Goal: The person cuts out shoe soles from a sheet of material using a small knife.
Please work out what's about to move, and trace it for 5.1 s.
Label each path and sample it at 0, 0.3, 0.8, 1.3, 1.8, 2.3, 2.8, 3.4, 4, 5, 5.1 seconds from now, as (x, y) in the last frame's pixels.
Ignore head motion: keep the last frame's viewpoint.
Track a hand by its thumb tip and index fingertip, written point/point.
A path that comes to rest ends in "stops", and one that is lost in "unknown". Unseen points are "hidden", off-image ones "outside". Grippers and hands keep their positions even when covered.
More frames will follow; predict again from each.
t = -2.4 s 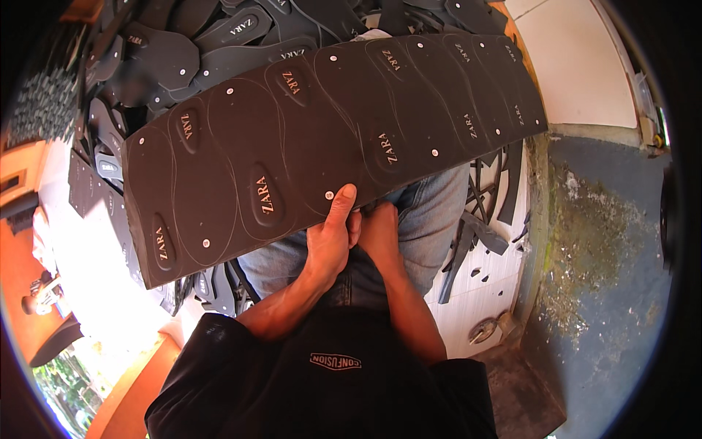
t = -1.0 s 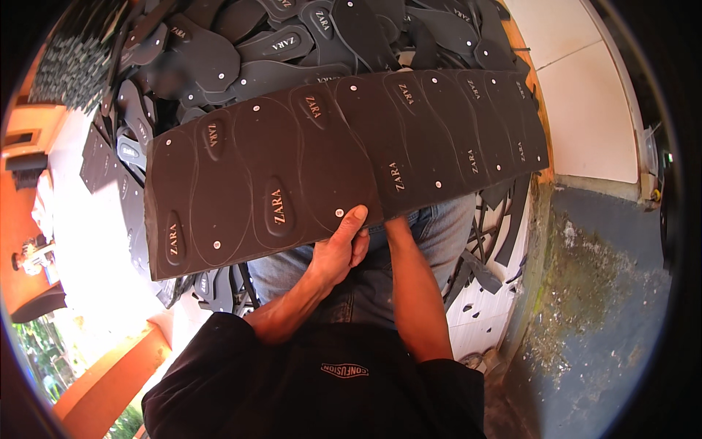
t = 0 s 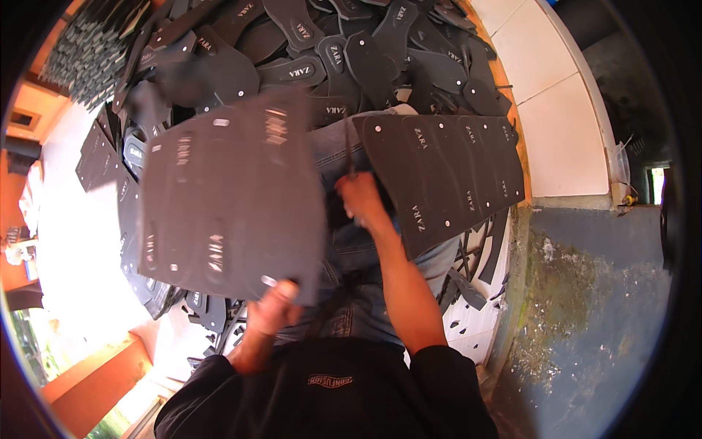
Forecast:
black rubber sheet stamped with sole outlines: (444, 173) (444, 173) (425, 201) (428, 228) (425, 235) (421, 233) (424, 229) (425, 224) stops
black rubber half sheet with four sole outlines: (230, 200) (183, 214) stops
small knife: (351, 159) (415, 244) (444, 292) (422, 320) (407, 330) (401, 332) (396, 322) (393, 314) hidden hidden hidden
left hand: (284, 281)/(289, 284) (285, 207)/(304, 206) (378, 235)/(380, 229) (374, 265)/(378, 261) (377, 263)/(378, 261) (375, 261)/(375, 262) (376, 266)/(376, 265) (379, 269)/(381, 270) stops
right hand: (340, 191)/(340, 196) (378, 273)/(374, 273) (410, 302)/(409, 298) (401, 331)/(402, 341) (393, 341)/(401, 352) (389, 342)/(396, 354) (388, 333)/(390, 342) (382, 315)/(385, 313) (371, 294)/(381, 275) (374, 253)/(382, 243) (374, 252)/(383, 242)

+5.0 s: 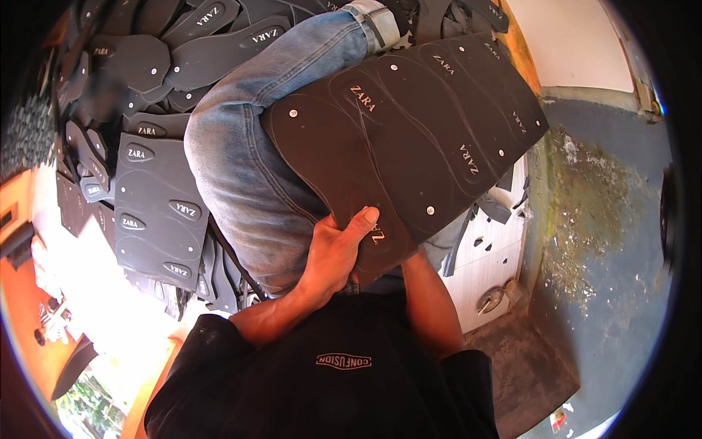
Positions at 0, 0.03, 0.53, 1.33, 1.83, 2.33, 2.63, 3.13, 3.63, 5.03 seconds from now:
black rubber sheet stamped with sole outlines: (406, 143) (405, 142) (404, 138) (403, 151) (383, 99) (383, 99) (383, 99) (442, 107) (432, 65) (432, 65)
black ZARA shoe sole: hidden hidden hidden hidden (325, 201) (234, 211) (253, 211) (307, 252) (304, 253) (304, 108)
small knife: hidden hidden hidden (341, 104) (343, 96) (269, 51) (312, 134) (475, 169) (463, 141) (500, 132)
left hand: (368, 205)/(374, 211) (368, 205)/(374, 211) (366, 208)/(371, 218) (353, 222)/(365, 230) (335, 256)/(347, 249) (282, 284)/(283, 272) (279, 264)/(280, 244) (281, 174)/(282, 178) (283, 171)/(295, 172) (350, 173)/(357, 150)
right hand: (362, 187)/(370, 170) (362, 186)/(370, 169) (363, 175)/(370, 164) (363, 167)/(369, 162) (366, 164)/(370, 166) (241, 106)/(262, 134) (278, 192)/(288, 199) (448, 172)/(429, 178) (421, 168)/(418, 180) (433, 147)/(431, 168)

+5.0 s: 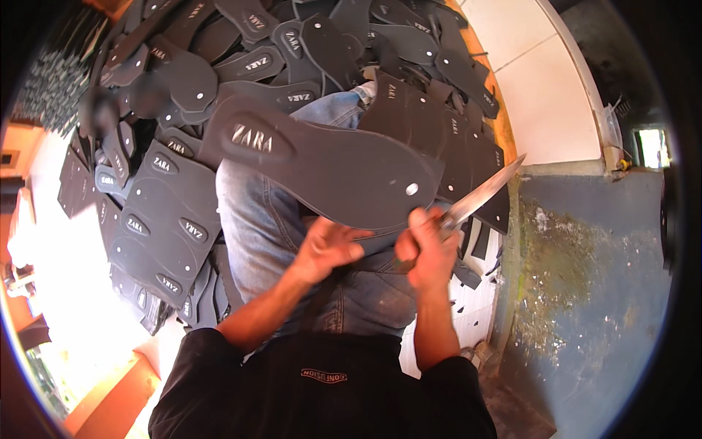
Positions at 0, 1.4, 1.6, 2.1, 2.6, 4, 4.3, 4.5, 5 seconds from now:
black ZARA shoe sole: (329, 168) (333, 239) (328, 244) (310, 293) (319, 291) (341, 224) (338, 229) (339, 232) hidden
small knife: (472, 202) (417, 233) (399, 258) (365, 263) (354, 205) (423, 303) (409, 267) (413, 264) (424, 254)
left hand: (355, 224)/(362, 209) (355, 284)/(358, 270) (303, 227)/(308, 220) (317, 213)/(322, 226) (338, 222)/(342, 230) (391, 279)/(392, 285) (387, 289)/(387, 291) (386, 296)/(386, 293) (288, 53)/(292, 54)
right hand: (420, 211)/(417, 228) (388, 257)/(386, 269) (366, 293)/(370, 296) (358, 273)/(373, 287) (355, 224)/(364, 230) (414, 310)/(420, 321) (405, 283)/(412, 291) (405, 274)/(409, 281) (409, 269)/(415, 277)

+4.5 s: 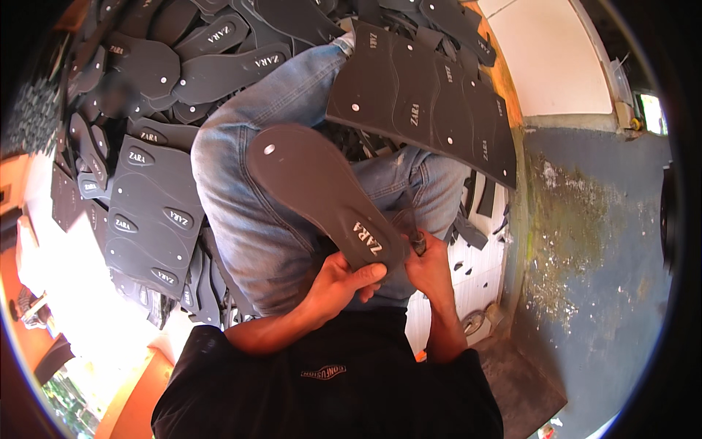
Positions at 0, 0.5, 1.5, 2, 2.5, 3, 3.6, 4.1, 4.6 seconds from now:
black rubber sheet stamped with sole outlines: (422, 99) (422, 99) (399, 173) (395, 174) (391, 174) (389, 173) (386, 175) stops
small knife: (412, 228) (424, 216) (403, 280) (397, 287) (392, 268) (386, 261) (367, 190) hidden hidden
left hand: (382, 268)/(382, 264) (243, 13)/(251, 15) (350, 227)/(352, 219) (346, 232)/(347, 223) (350, 236)/(351, 230) (350, 237)/(351, 230) (343, 243)/(347, 235) (340, 245)/(343, 236) (336, 247)/(341, 238)
right hand: (404, 239)/(410, 247) (409, 233)/(416, 242) (392, 302)/(394, 296) (389, 307)/(389, 301) (383, 289)/(382, 285) (376, 266)/(378, 266) (362, 248)/(369, 225) (365, 241)/(368, 212) (336, 213)/(343, 192)

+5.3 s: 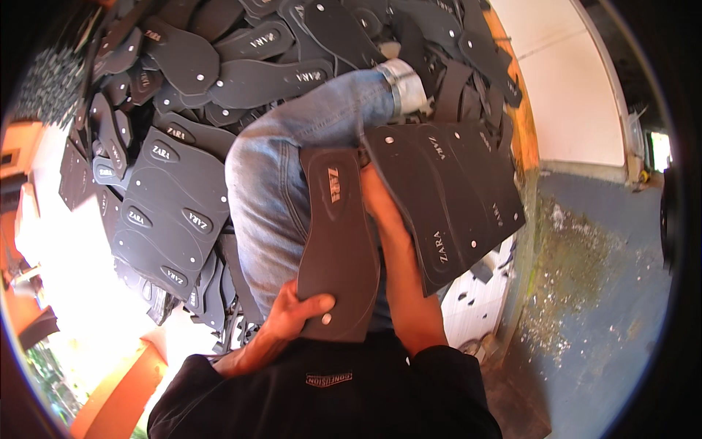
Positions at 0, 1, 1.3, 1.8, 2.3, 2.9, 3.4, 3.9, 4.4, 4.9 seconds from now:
black ZARA shoe sole: (338, 247) (325, 284) (327, 288) (332, 290) (348, 246) (392, 238) (364, 250) (359, 253) (338, 281) (340, 287)
small knife: (361, 140) (394, 262) (386, 256) (405, 191) (528, 226) (452, 290) (428, 277) (436, 293) (401, 275) (384, 230)
left hand: (328, 302)/(336, 289) (329, 200)/(335, 213) (336, 214)/(341, 224) (351, 225)/(356, 232) (363, 165)/(384, 167) (428, 268)/(428, 261) (398, 297)/(396, 288) (337, 223)/(344, 212) (348, 210)/(347, 218) (364, 233)/(357, 235)
right hand: (334, 167)/(339, 166) (382, 263)/(396, 280) (381, 266)/(395, 282) (377, 233)/(374, 238) (477, 220)/(463, 220) (437, 299)/(440, 317) (423, 295)/(429, 295) (395, 314)/(396, 309) (391, 280)/(403, 298) (386, 252)/(395, 259)

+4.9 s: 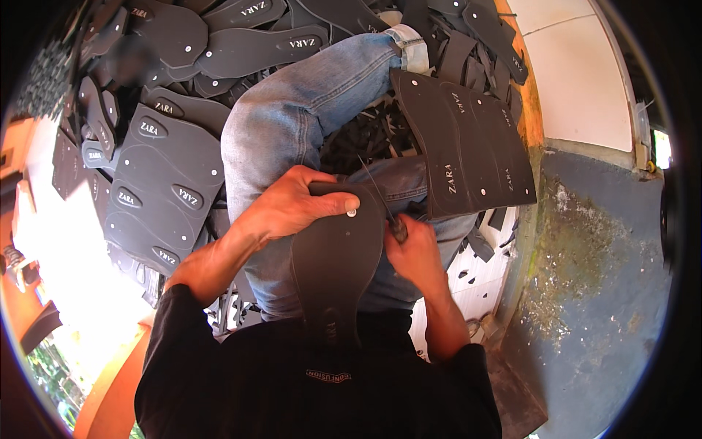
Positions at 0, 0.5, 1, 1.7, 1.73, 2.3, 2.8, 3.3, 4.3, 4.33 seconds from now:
black ZARA shoe sole: (335, 261) (356, 234) (380, 181) (356, 219) (356, 220) outside hidden hidden hidden hidden
small knife: (382, 201) (488, 158) (478, 247) (421, 244) (421, 242) (449, 236) (434, 214) (388, 184) (499, 237) (500, 239)
left hand: (360, 202)/(352, 205) (334, 128)/(351, 153) (423, 217)/(426, 208) (392, 269)/(394, 247) (391, 272)/(393, 249) outside (202, 117)/(208, 115) (246, 260)/(230, 250) (346, 163)/(357, 162) (377, 158)/(385, 162)
right hand: (384, 224)/(394, 231) (432, 176)/(424, 184) (446, 254)/(440, 272) (413, 271)/(420, 276) (412, 266)/(419, 270) (424, 245)/(426, 262) (407, 232)/(415, 249) (377, 212)/(389, 220) (472, 231)/(463, 239) (473, 233)/(465, 242)

